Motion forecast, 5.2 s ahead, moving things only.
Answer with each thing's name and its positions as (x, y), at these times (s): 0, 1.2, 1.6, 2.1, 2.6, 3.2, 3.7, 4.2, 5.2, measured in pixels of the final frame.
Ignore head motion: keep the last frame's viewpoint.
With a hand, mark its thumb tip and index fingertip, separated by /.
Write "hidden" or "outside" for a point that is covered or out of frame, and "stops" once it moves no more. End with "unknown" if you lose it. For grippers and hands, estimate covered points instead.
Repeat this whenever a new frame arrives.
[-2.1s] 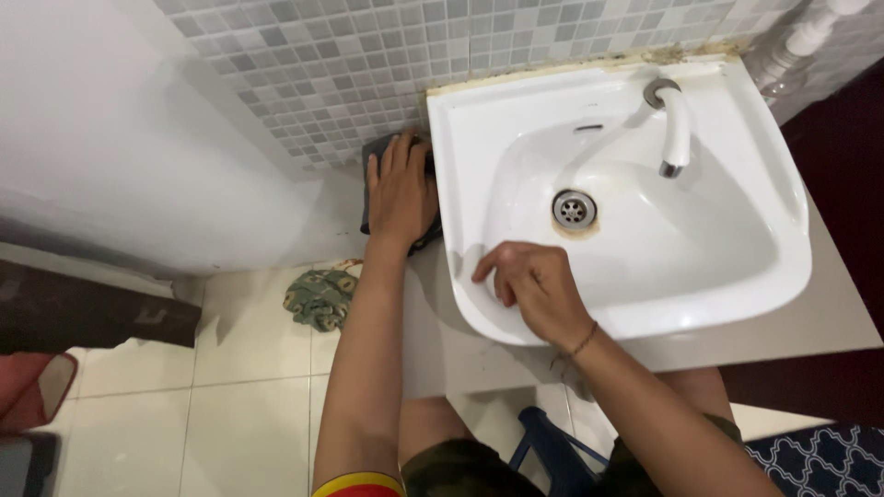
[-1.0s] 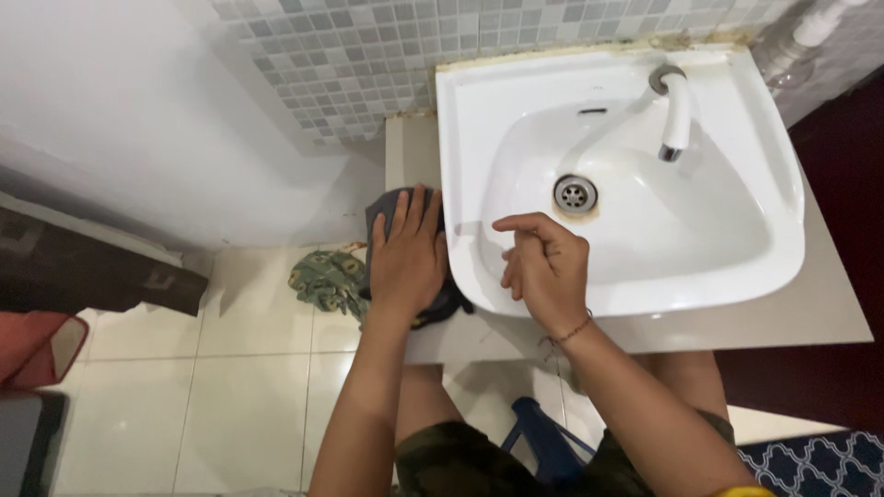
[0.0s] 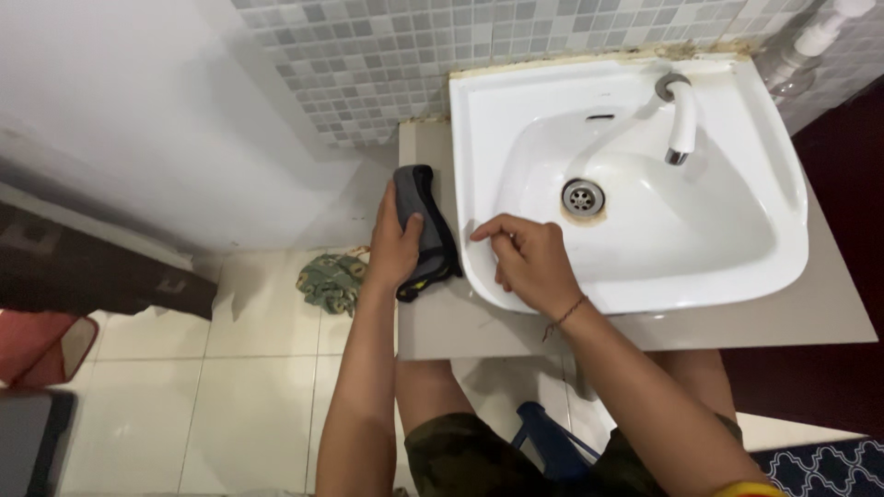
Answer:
dark gray cleaning cloth: (424, 232) (433, 208) (428, 206) (432, 327) (425, 248) (448, 149) (460, 236) (466, 228) (519, 292)
left hand: (415, 214)/(389, 180) (416, 178)/(409, 154) (409, 181)/(413, 162) (412, 307)/(409, 271) (408, 223)/(396, 184) (416, 122)/(414, 107) (442, 215)/(451, 190) (448, 197)/(450, 165) (460, 294)/(459, 278)
right hand: (499, 236)/(477, 242) (480, 254)/(477, 248) (477, 259)/(480, 226) (473, 266)/(482, 183) (469, 271)/(475, 184) (464, 271)/(469, 188) (471, 283)/(475, 193) (470, 242)/(486, 186) (554, 270)/(545, 245)

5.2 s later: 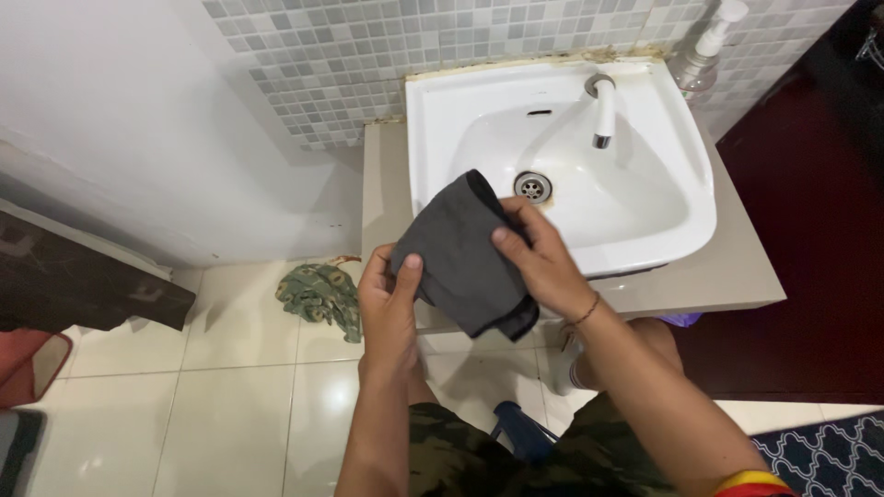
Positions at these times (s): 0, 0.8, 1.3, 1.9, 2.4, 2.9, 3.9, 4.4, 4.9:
dark gray cleaning cloth: (467, 255) (581, 300) (643, 284) (619, 228) (607, 205) (691, 213) (642, 275) (611, 293) (501, 157)
left hand: (415, 257)/(417, 248) (561, 287)/(553, 262) (544, 291)/(543, 283) (522, 206)/(518, 188) (531, 205)/(524, 191) (608, 230)/(582, 203) (565, 237)/(574, 198) (596, 223)/(603, 205) (463, 100)/(465, 86)
right hand: (494, 233)/(488, 215) (616, 276)/(600, 256) (752, 214)/(760, 197) (661, 208)/(709, 150) (651, 171)/(661, 156) (708, 173)/(726, 150) (765, 281)/(729, 254) (612, 211)/(619, 223) (546, 172)/(562, 171)

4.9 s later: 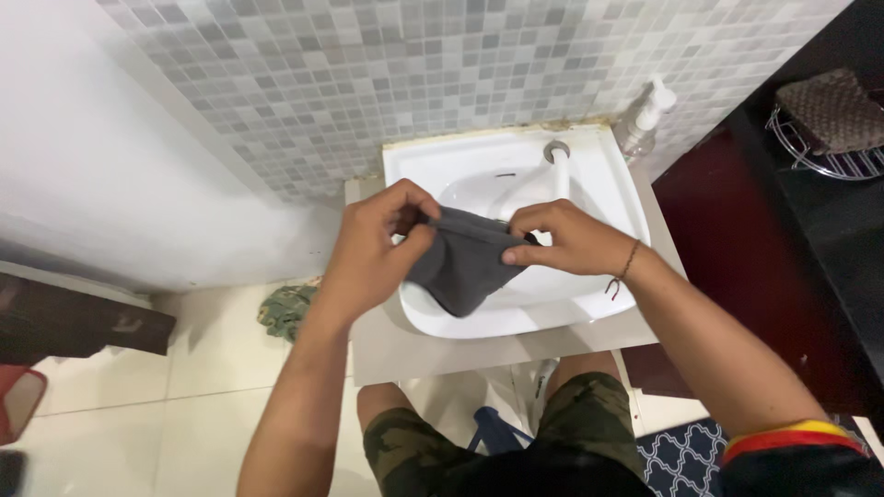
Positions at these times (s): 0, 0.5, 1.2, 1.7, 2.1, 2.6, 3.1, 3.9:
dark gray cleaning cloth: (467, 258) (488, 244) (560, 305) (611, 236) (614, 196) (603, 154) (636, 250) (604, 192)
left hand: (431, 223)/(432, 212) (406, 260)/(395, 245) (443, 293)/(452, 260) (440, 204)/(447, 181) (495, 155)/(500, 138) (459, 177)/(464, 163) (432, 201)/(440, 170) (449, 192)/(454, 160)
right hand: (507, 261)/(522, 254) (537, 216)/(552, 186) (593, 271)/(594, 269) (635, 201)/(654, 175) (593, 223)/(621, 178) (592, 183)/(600, 135) (624, 276)/(639, 237) (586, 218)/(610, 166)

